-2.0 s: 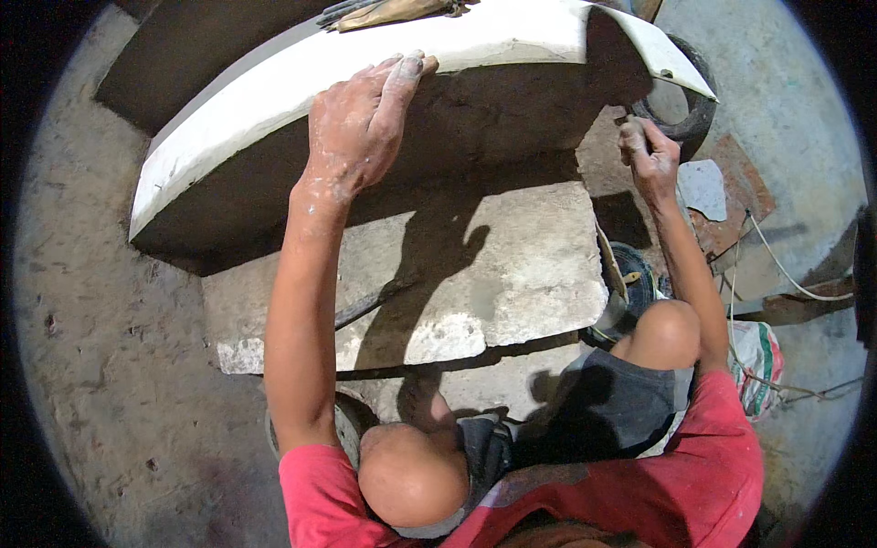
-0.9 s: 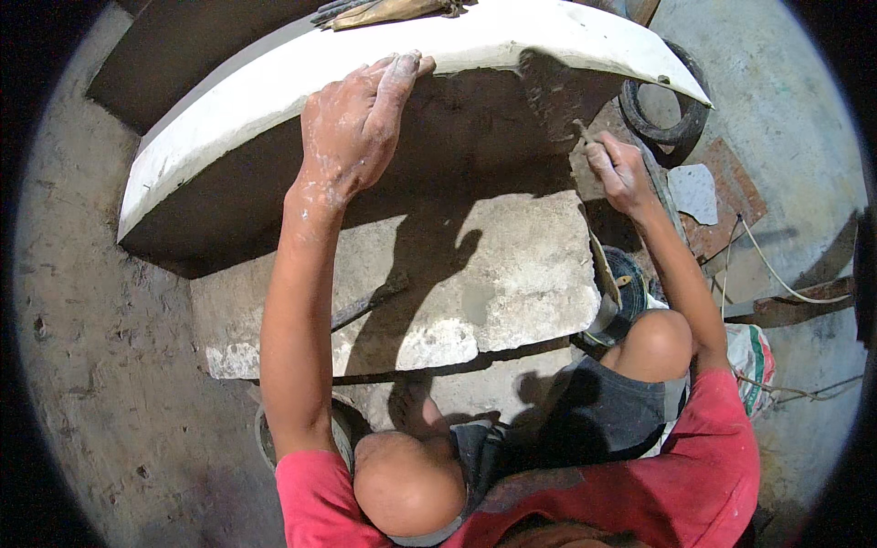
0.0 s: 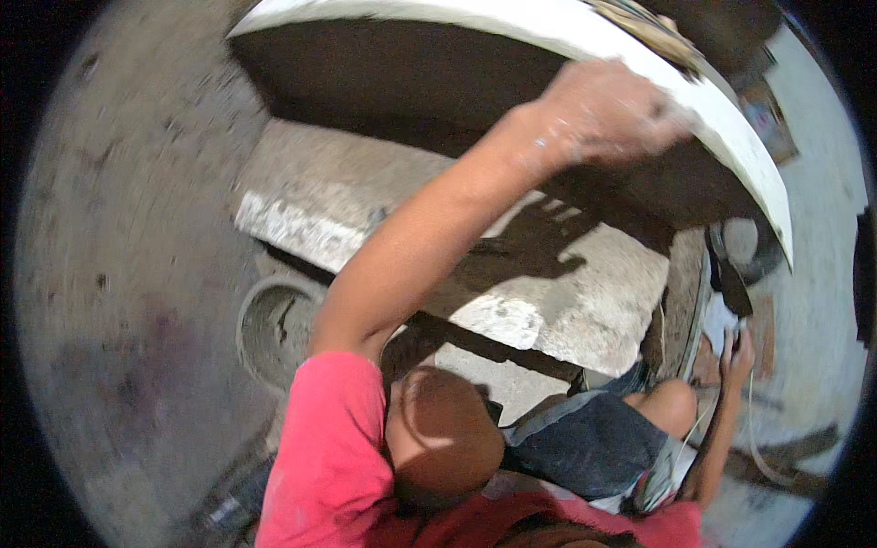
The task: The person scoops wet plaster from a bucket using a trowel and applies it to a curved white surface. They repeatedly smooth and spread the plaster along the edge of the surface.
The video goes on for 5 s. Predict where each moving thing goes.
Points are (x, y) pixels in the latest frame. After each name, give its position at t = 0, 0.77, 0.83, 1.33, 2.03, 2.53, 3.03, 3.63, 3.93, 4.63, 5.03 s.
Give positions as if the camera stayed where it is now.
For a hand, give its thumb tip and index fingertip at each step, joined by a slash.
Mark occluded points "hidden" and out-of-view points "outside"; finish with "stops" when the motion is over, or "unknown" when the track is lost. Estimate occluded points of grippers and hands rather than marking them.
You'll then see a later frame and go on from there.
metal plastering trowel: (733, 288) (427, 287) (385, 302) (336, 321) (338, 341) (330, 350) (335, 336) (457, 285) (680, 248) (685, 232) (696, 221)
gray plaster bucket: (288, 333) (310, 338) (310, 338) (309, 344) (307, 335) (296, 338) (278, 339) (333, 320) stops
left hand: (690, 124)/(656, 111) (248, 342)/(250, 333) (250, 343)/(251, 333) (272, 355)/(265, 341) (275, 350)/(269, 338) (272, 356)/(267, 344) (263, 361)/(256, 349) (232, 310)/(220, 296) (545, 297)/(566, 267) (614, 309)/(633, 275) (612, 305)/(632, 272)
right hand: (730, 333)/(738, 326) (495, 310)/(490, 276) (448, 314)/(445, 286) (379, 324)/(378, 310) (376, 347)/(376, 336) (356, 365)/(376, 356) (365, 359)/(381, 355) (517, 347)/(522, 305) (689, 311)/(696, 291) (716, 259)/(722, 268) (722, 236)/(724, 232)

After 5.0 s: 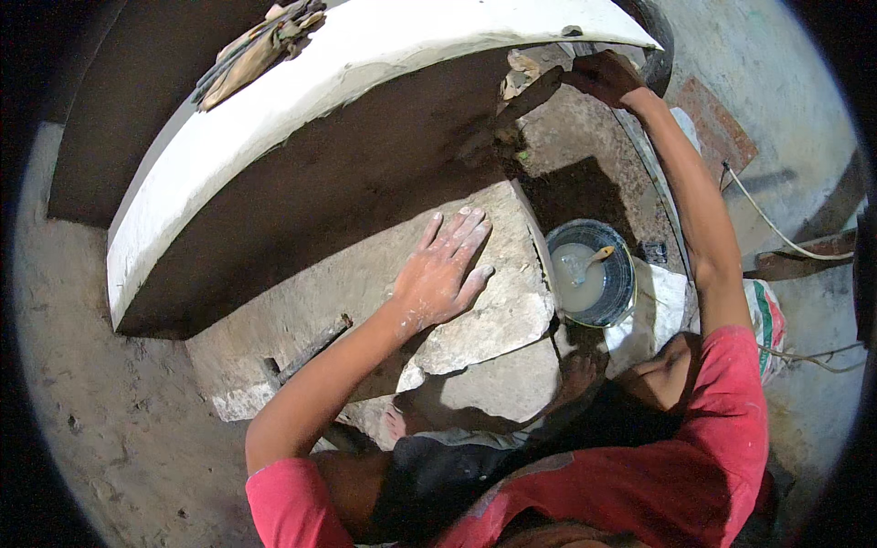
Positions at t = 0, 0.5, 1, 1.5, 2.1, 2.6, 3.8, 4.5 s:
metal plastering trowel: (534, 93) (530, 156) (519, 116) (587, 85) (500, 83) (540, 114) (517, 142) (491, 29)
right hand: (571, 80)/(574, 72) (578, 166)/(592, 151) (562, 132)/(582, 117) (617, 115)/(632, 106) (558, 118)/(573, 104) (584, 132)/(606, 122) (561, 152)/(581, 143) (552, 76)/(564, 74)

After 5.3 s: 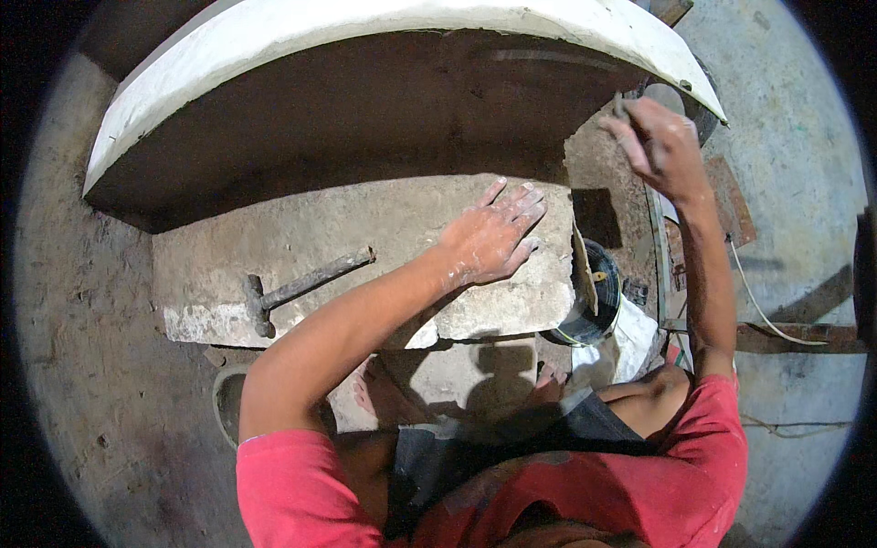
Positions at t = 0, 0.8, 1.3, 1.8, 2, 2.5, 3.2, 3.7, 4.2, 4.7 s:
metal plastering trowel: (569, 62) (649, 66) (582, 109) (619, 149) (600, 133) (575, 87) (364, 270) (301, 389) (299, 374) (295, 394)
gray plaster bucket: (230, 404) (230, 404) (230, 404) (230, 404) (230, 404) (230, 404) (285, 396) (280, 399) (283, 403) (279, 409)
left hand: (530, 245)/(540, 205) (528, 246)/(538, 206) (525, 246)/(536, 207) (526, 246)/(538, 206) (526, 247)/(537, 206) (516, 338)/(505, 320) (242, 440)/(241, 433) (257, 434)/(243, 426) (270, 441)/(253, 431) (269, 440)/(251, 428)
right hand: (609, 125)/(625, 117) (670, 124)/(676, 117) (621, 119)/(619, 107) (651, 163)/(657, 164) (647, 144)/(659, 154) (640, 166)/(642, 137) (457, 269)/(413, 235) (338, 392)/(350, 374) (338, 383)/(343, 366) (331, 390)/(335, 374)

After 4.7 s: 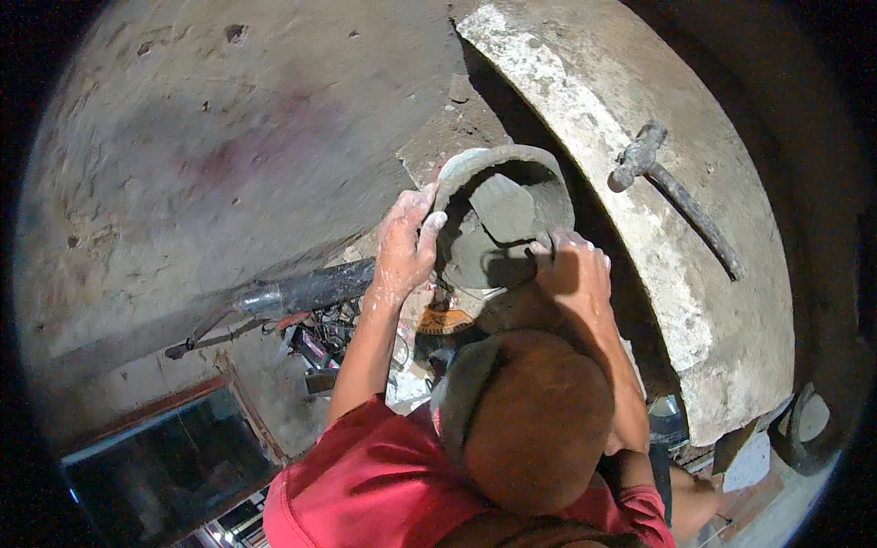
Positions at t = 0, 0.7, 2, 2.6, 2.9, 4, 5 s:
metal plastering trowel: (504, 211) (738, 257) (803, 358) (807, 316) (819, 317) (807, 315) hidden
gray plaster bucket: (500, 219) (470, 191) stops
left hand: (438, 218)/(434, 187) (389, 125)/(379, 110) (729, 364)/(754, 347) (736, 362)/(764, 337) stops
right hand: (541, 254)/(555, 245) (727, 360)/(747, 317) (786, 417)/(794, 419) (793, 370)/(802, 370) (803, 374)/(812, 374) (795, 368)/(806, 367) unknown

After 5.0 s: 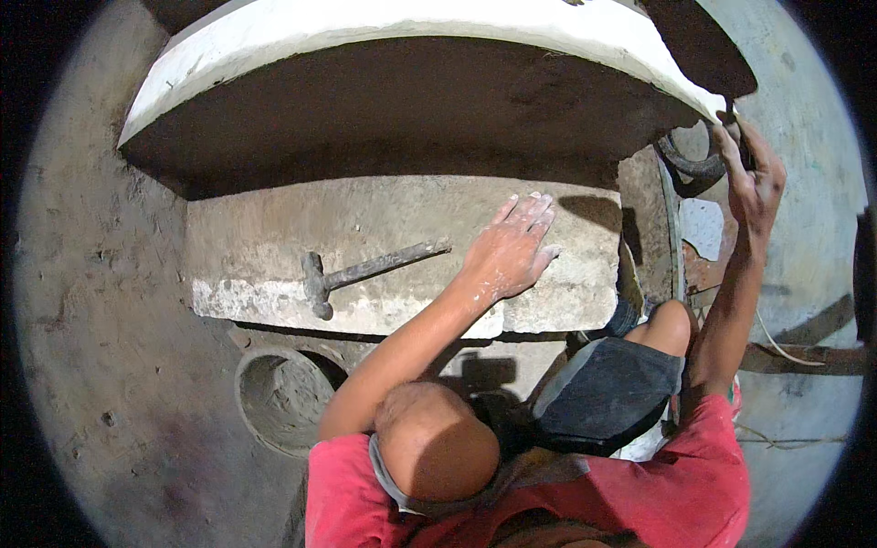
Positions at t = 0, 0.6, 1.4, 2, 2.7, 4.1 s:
metal plastering trowel: (706, 52) (585, 80) (594, 106) (599, 59) (651, 132) (655, 115)
right hand: (702, 135)/(705, 117) (615, 141)/(627, 122) (628, 174)/(634, 162) (632, 121)/(616, 145) (670, 215)/(688, 181) (673, 165)/(666, 187)

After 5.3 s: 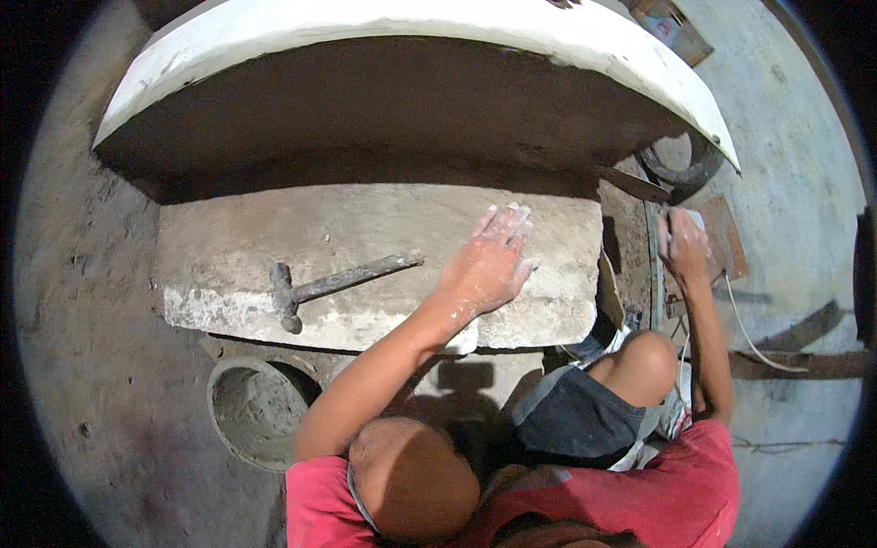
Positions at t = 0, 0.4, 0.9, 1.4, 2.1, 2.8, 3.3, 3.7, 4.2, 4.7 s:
metal plastering trowel: (630, 184) (527, 157) (628, 181) (537, 167) (466, 151) (578, 172) (524, 101) (485, 140) (499, 147) (533, 124)
right hand: (653, 216)/(664, 217) (562, 197)/(580, 192) (653, 212)/(662, 208) (569, 200)/(588, 192) (506, 184)/(526, 172) (613, 214)/(620, 195) (558, 176)/(572, 155) (525, 177)/(543, 162) (541, 184)/(555, 167) (582, 183)/(596, 161)

